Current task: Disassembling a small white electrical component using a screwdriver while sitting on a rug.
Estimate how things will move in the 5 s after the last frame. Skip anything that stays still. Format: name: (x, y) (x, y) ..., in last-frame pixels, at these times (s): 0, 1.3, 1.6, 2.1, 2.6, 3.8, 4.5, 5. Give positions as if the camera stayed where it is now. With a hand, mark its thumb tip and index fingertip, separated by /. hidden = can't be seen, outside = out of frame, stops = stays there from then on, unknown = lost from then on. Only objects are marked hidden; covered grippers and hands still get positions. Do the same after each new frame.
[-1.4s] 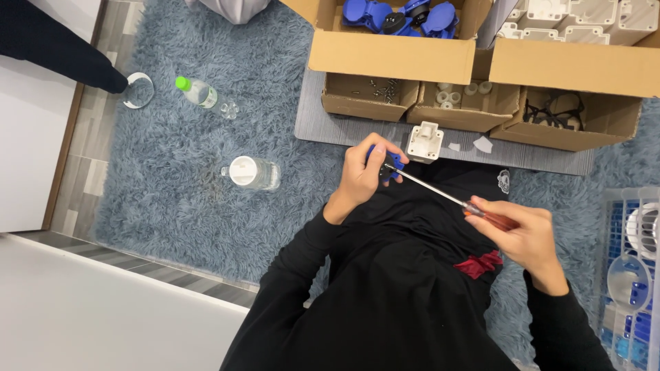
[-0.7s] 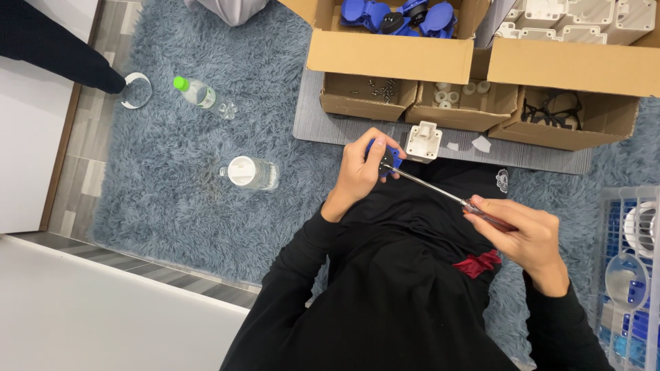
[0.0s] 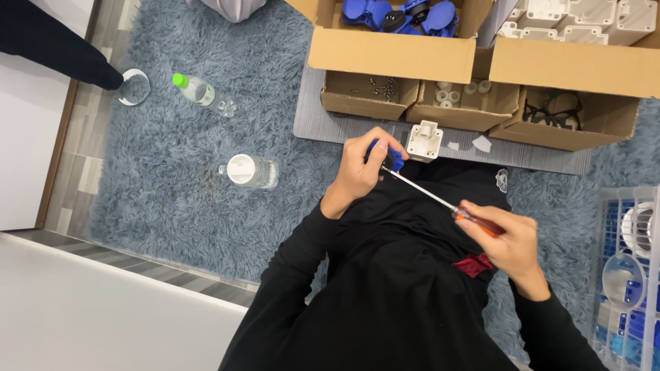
blue socket with hinged lid: (388, 158) (385, 158) (387, 156) (384, 149) (387, 145) (384, 159) (377, 158) (407, 184)
orange-handled screwdriver: (445, 204) (435, 208) (435, 207) (436, 199) (441, 197) (428, 209) (428, 204) (430, 198)
left hand: (386, 138)/(400, 152) (383, 139)/(395, 152) (384, 136)/(397, 150) (377, 128)/(392, 141) (383, 129)/(396, 140) (381, 136)/(394, 151) (393, 177)/(389, 140) (406, 168)/(417, 170)
right hand: (456, 220)/(463, 206) (459, 222)/(451, 213) (458, 221)/(451, 209) (453, 221)/(455, 203) (460, 219)/(465, 200) (450, 223)/(443, 213) (441, 220)/(439, 203) (426, 204)/(431, 179)

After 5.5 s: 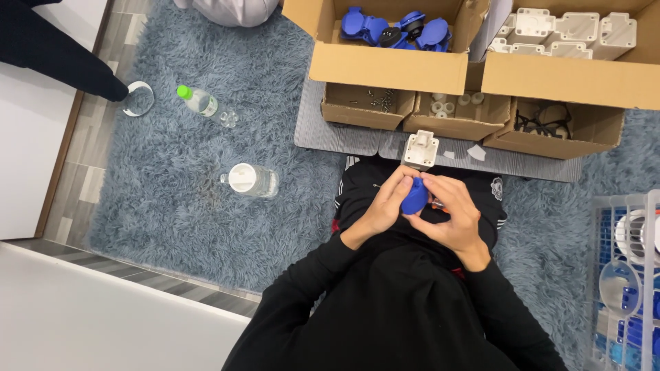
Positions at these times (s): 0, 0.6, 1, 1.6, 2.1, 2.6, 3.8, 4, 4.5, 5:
blue socket with hinged lid: (415, 196) (424, 203) (427, 202) (419, 203) (418, 197) (421, 191) stops
left hand: (410, 174)/(426, 182) (412, 181)/(429, 198) (415, 182)/(432, 198) (407, 192)/(427, 178) (430, 216)/(431, 184) (425, 203)/(428, 175) (418, 193)/(426, 173) (421, 200)/(429, 178) (423, 207)/(426, 172) (421, 200)/(424, 170)
right hand: (405, 210)/(425, 179) (457, 203)/(437, 198) (467, 183)/(448, 199) (410, 217)/(431, 188) (440, 202)/(442, 174) (436, 201)/(437, 183) (434, 203)/(441, 188) (435, 204)/(441, 187) (441, 199)/(444, 183) (437, 201)/(440, 189)

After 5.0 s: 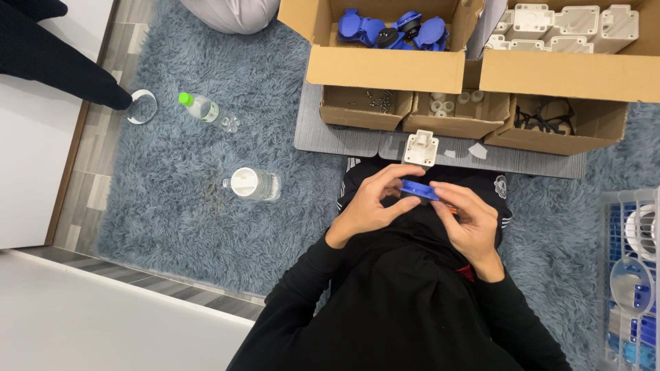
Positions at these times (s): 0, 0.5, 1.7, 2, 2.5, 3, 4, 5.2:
blue socket with hinged lid: (419, 191) (421, 191) (420, 14) (417, 32) stops
small grey sandpaper scrap: (450, 154) (450, 154) (450, 154) (450, 154) (450, 154) (450, 154) (450, 154) (417, 157)
left hand: (418, 200)/(420, 169) (421, 210)/(421, 168) (425, 34)/outside (422, 64)/(422, 40) (435, 172)/(419, 131) (432, 170)/(418, 133) (422, 165)/(403, 132) (421, 168)/(407, 130)
right hand: (435, 201)/(438, 188) (438, 201)/(443, 179) (432, 205)/(438, 183) (437, 204)/(442, 183) (464, 175)/(469, 164) (458, 171)/(462, 160) (459, 164)/(471, 148) (424, 155)/(420, 156)

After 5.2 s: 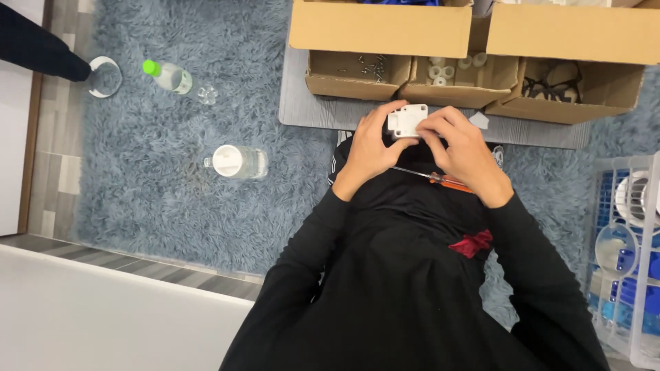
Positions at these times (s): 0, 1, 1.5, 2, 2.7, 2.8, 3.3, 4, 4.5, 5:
right hand: (424, 129)/(419, 130) (422, 128)/(419, 127) (424, 129)/(419, 128) (424, 132)/(420, 132) (419, 132)/(416, 132) (420, 132)/(416, 132) (422, 131)/(418, 131) (421, 114)/(418, 108) (417, 104)/(412, 104) (413, 107)/(409, 106)

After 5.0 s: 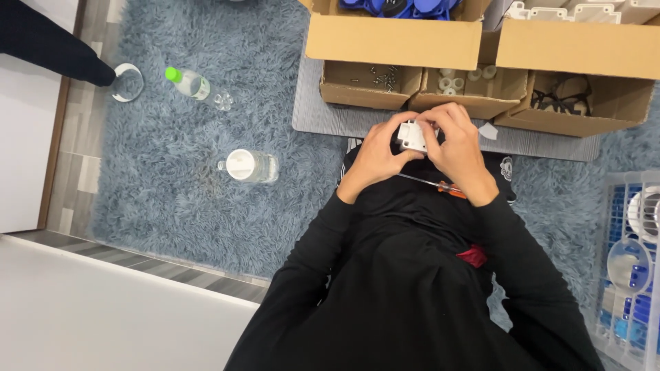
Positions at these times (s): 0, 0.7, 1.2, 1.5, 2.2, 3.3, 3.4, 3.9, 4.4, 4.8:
white plastic socket housing: (412, 137) (413, 138) (413, 138) (414, 138) (415, 138) (415, 149) (421, 152) (427, 165) stops
left hand: (424, 160)/(417, 116) (424, 160)/(416, 117) (424, 161)/(418, 117) (423, 161)/(417, 118) (423, 162)/(417, 118) (423, 166)/(416, 129) (427, 174)/(423, 133) (425, 186)/(426, 139) (419, 177)/(423, 139) (423, 185)/(426, 143)
right hand: (423, 120)/(419, 119) (425, 120)/(420, 119) (422, 122)/(419, 120) (424, 121)/(420, 120) (424, 123)/(421, 121) (439, 146)/(436, 141) (455, 148)/(440, 139) (432, 185)/(440, 145) (430, 184)/(443, 145) (438, 185)/(452, 136)

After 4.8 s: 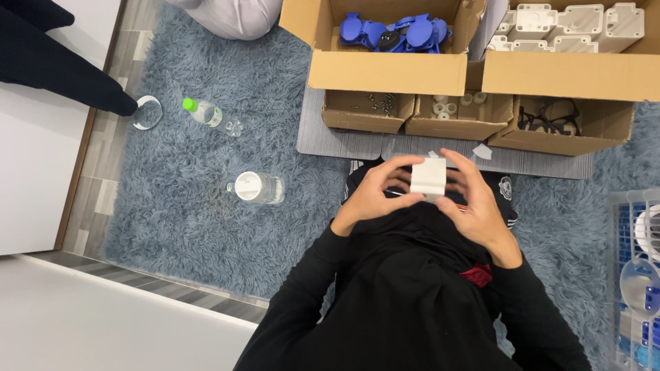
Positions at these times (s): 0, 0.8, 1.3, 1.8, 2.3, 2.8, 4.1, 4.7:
left hand: (421, 198)/(422, 158) (419, 192)/(422, 161) (419, 195)/(418, 153) (422, 198)/(421, 158) (420, 197)/(420, 160) (415, 186)/(418, 159) (415, 191)/(417, 155) (407, 181)/(416, 153)
right hand: (434, 198)/(446, 152) (428, 201)/(436, 160) (428, 202)/(436, 160) (444, 189)/(442, 162) (437, 195)/(444, 154) (425, 201)/(437, 158) (426, 202)/(437, 162) (428, 201)/(438, 165)

